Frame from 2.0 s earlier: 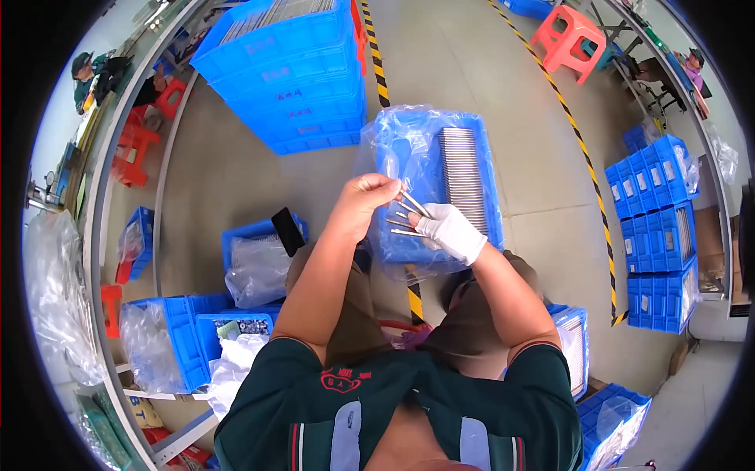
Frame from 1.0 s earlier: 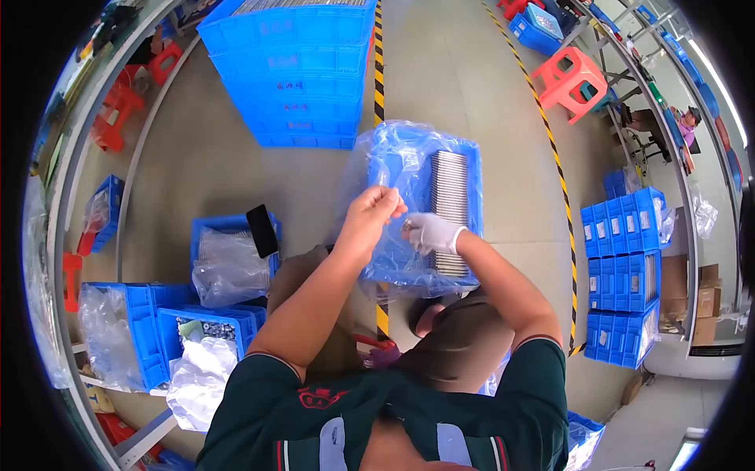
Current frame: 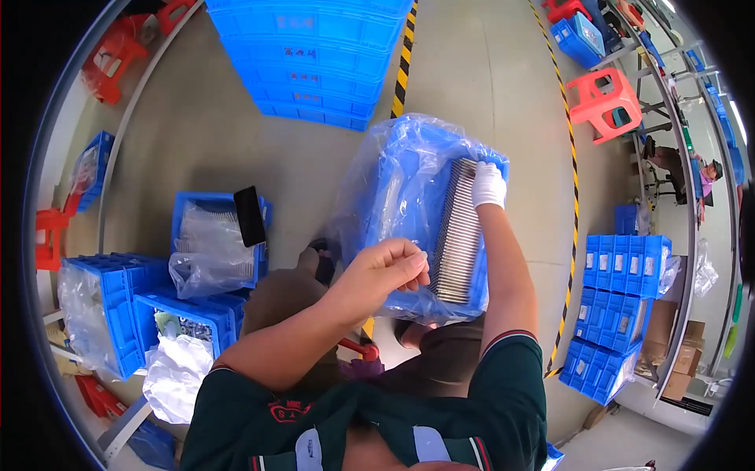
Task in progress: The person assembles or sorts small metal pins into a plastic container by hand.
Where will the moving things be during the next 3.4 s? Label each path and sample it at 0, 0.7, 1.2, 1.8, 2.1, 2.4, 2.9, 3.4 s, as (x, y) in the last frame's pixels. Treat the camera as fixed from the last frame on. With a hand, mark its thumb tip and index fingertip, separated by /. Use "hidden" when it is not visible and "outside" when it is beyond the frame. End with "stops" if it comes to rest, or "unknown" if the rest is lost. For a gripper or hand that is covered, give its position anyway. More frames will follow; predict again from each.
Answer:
left hand: (421, 258)/(423, 271) (422, 263)/(424, 274) (422, 263)/(423, 276) (422, 265)/(422, 276) (421, 260)/(424, 271) (416, 246)/(419, 253) (420, 228)/(417, 236) (397, 223)/(393, 230)
right hand: (483, 170)/(481, 170) (483, 166)/(481, 168) (461, 164)/(463, 168) (465, 161)/(464, 164) (456, 183)/(454, 175) (515, 277)/(516, 273) (472, 408)/(469, 410) (481, 372)/(485, 370)

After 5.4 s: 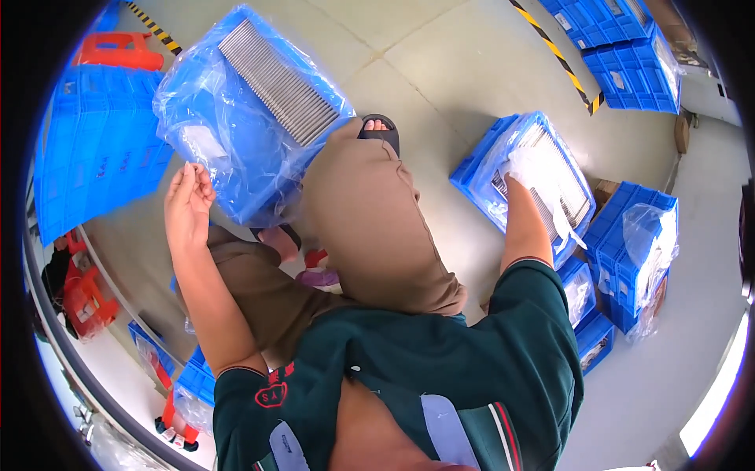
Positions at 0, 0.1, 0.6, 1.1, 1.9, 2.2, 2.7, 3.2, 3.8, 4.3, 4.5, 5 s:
bunch of metal pins: hidden hidden hidden hidden (318, 56) (197, 148) (203, 149) (202, 159) (199, 162) (192, 179) (196, 185) (207, 173)
left hand: (187, 165)/(198, 168) (189, 164)/(200, 167) (183, 165)/(196, 168) (177, 170)/(190, 171) (180, 166)/(194, 167) (162, 180)/(174, 177) (175, 176)/(183, 174) (176, 173)/(185, 168) (170, 175)/(179, 171) (174, 182)/(185, 176) (162, 183)/(172, 176) (178, 181)/(185, 176)
right hand: (507, 159)/(513, 156) (505, 160)/(510, 157) (514, 158)/(517, 156) (515, 159)/(518, 156) (317, 75)/(321, 85) (201, 155)/(210, 152) (206, 157)/(215, 149) (204, 166)/(219, 156) (201, 170)/(216, 167) (193, 186)/(207, 192) (190, 184)/(210, 193) (199, 178)/(221, 178)

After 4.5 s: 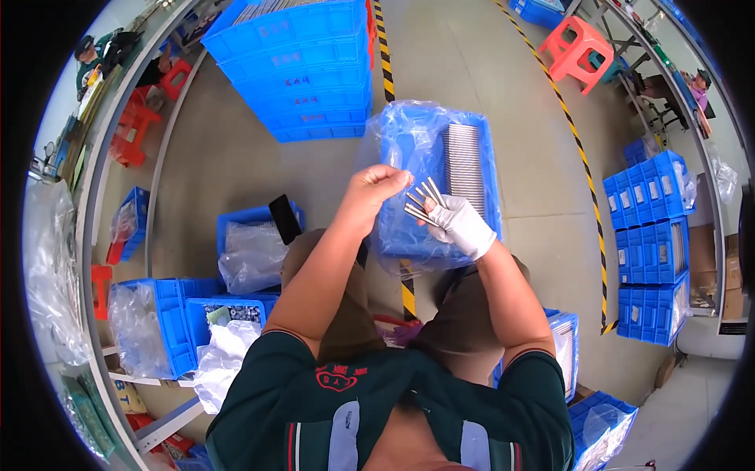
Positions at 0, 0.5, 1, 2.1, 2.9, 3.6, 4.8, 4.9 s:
bunch of metal pins: (425, 204) (423, 202) (417, 211) (414, 220) (446, 175) (438, 186) stops
left hand: (403, 174)/(408, 178) (413, 187)/(415, 189) (410, 187)/(413, 188) (412, 197)/(412, 197) (417, 174)/(427, 176) (420, 174)/(427, 184) (405, 171)/(409, 181) (407, 173)/(409, 182)
right hand: (426, 201)/(424, 217) (420, 200)/(423, 214) (417, 207)/(417, 229) (411, 217)/(417, 234) (424, 179)/(423, 185) (453, 165)/(439, 179) (432, 193)/(434, 199) (432, 193)/(434, 197)

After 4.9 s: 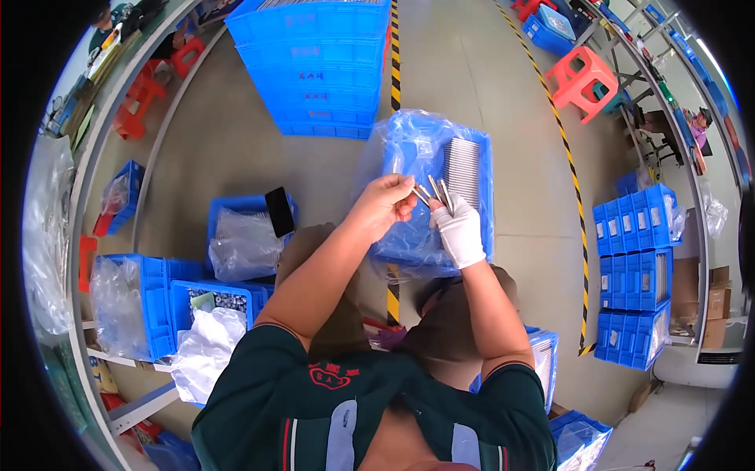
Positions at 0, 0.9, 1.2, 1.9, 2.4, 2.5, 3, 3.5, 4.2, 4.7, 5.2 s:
bunch of metal pins: (434, 194) (430, 198) (430, 198) (427, 205) (425, 208) (427, 209) (423, 210) (418, 218) (413, 223) (411, 223) (455, 197)
left hand: (412, 180)/(413, 189) (415, 187)/(416, 190) (413, 185)/(416, 187) (408, 184)/(412, 189) (403, 184)/(406, 188) (401, 176)/(403, 180) (415, 196)/(417, 200) (414, 193)/(416, 196) (410, 193)/(412, 196) (406, 182)/(414, 192) (412, 171)/(417, 184)
right hand: (433, 202)/(434, 206) (429, 205)/(436, 210) (429, 205)/(435, 210) (427, 210)/(428, 223) (426, 210)/(424, 224) (427, 208)/(423, 225) (421, 207)/(422, 225) (419, 214)/(415, 234) (414, 219)/(406, 236) (407, 234)/(412, 244) (442, 207)/(443, 208)

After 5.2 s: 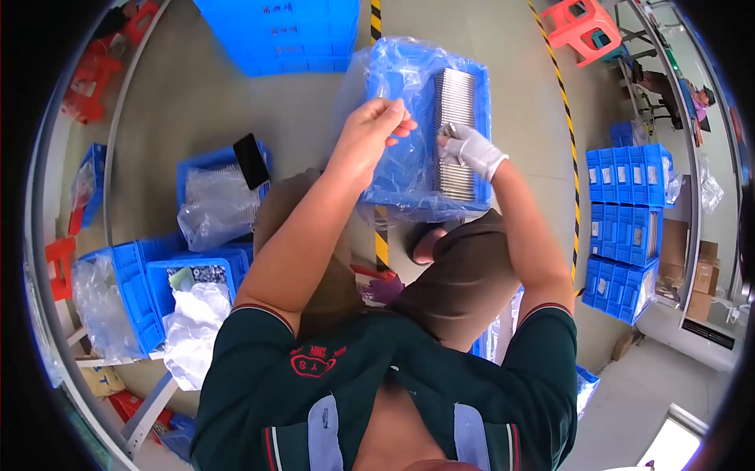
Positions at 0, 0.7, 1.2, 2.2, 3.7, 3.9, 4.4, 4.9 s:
bunch of metal pins: (449, 133) (452, 182) (457, 176) (455, 170) hidden hidden hidden hidden
left hand: (402, 105)/(408, 119) (414, 108)/(420, 126) (413, 104)/(419, 122) (409, 104)/(415, 119) (396, 119)/(395, 128) (392, 118)/(391, 129) (401, 130)/(401, 143) (406, 128)/(405, 140)
right hand: (435, 143)/(435, 144) (460, 184)/(457, 181) (467, 170)/(463, 170) (463, 166)/(461, 167) (517, 303)/(517, 302) (505, 292)/(508, 292) (504, 304)/(507, 303) (507, 300)/(511, 299)

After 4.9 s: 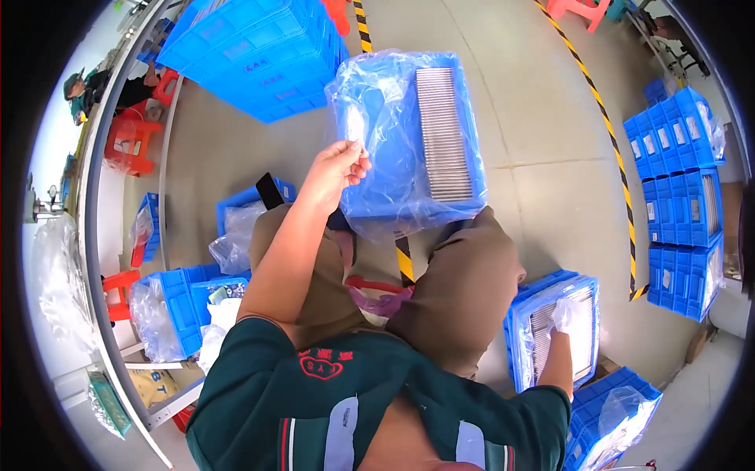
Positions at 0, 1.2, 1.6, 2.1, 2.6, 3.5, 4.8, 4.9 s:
bunch of metal pins: hidden (427, 133) (372, 141) (367, 145) (358, 149) (352, 162) (345, 168) (346, 168)
left hand: (357, 143)/(364, 154) (354, 134)/(365, 146) (340, 140)/(349, 146) (337, 142)/(345, 146) (340, 146)/(348, 148) (330, 147)/(338, 150) (327, 150)/(336, 150) (331, 153)/(339, 153)
right hand: (556, 311)/(561, 309) (429, 148)/(430, 151) (371, 150)/(378, 154) (364, 150)/(378, 152) (358, 155)/(373, 157) (347, 165)/(358, 178) (340, 166)/(347, 182) (341, 165)/(349, 181)

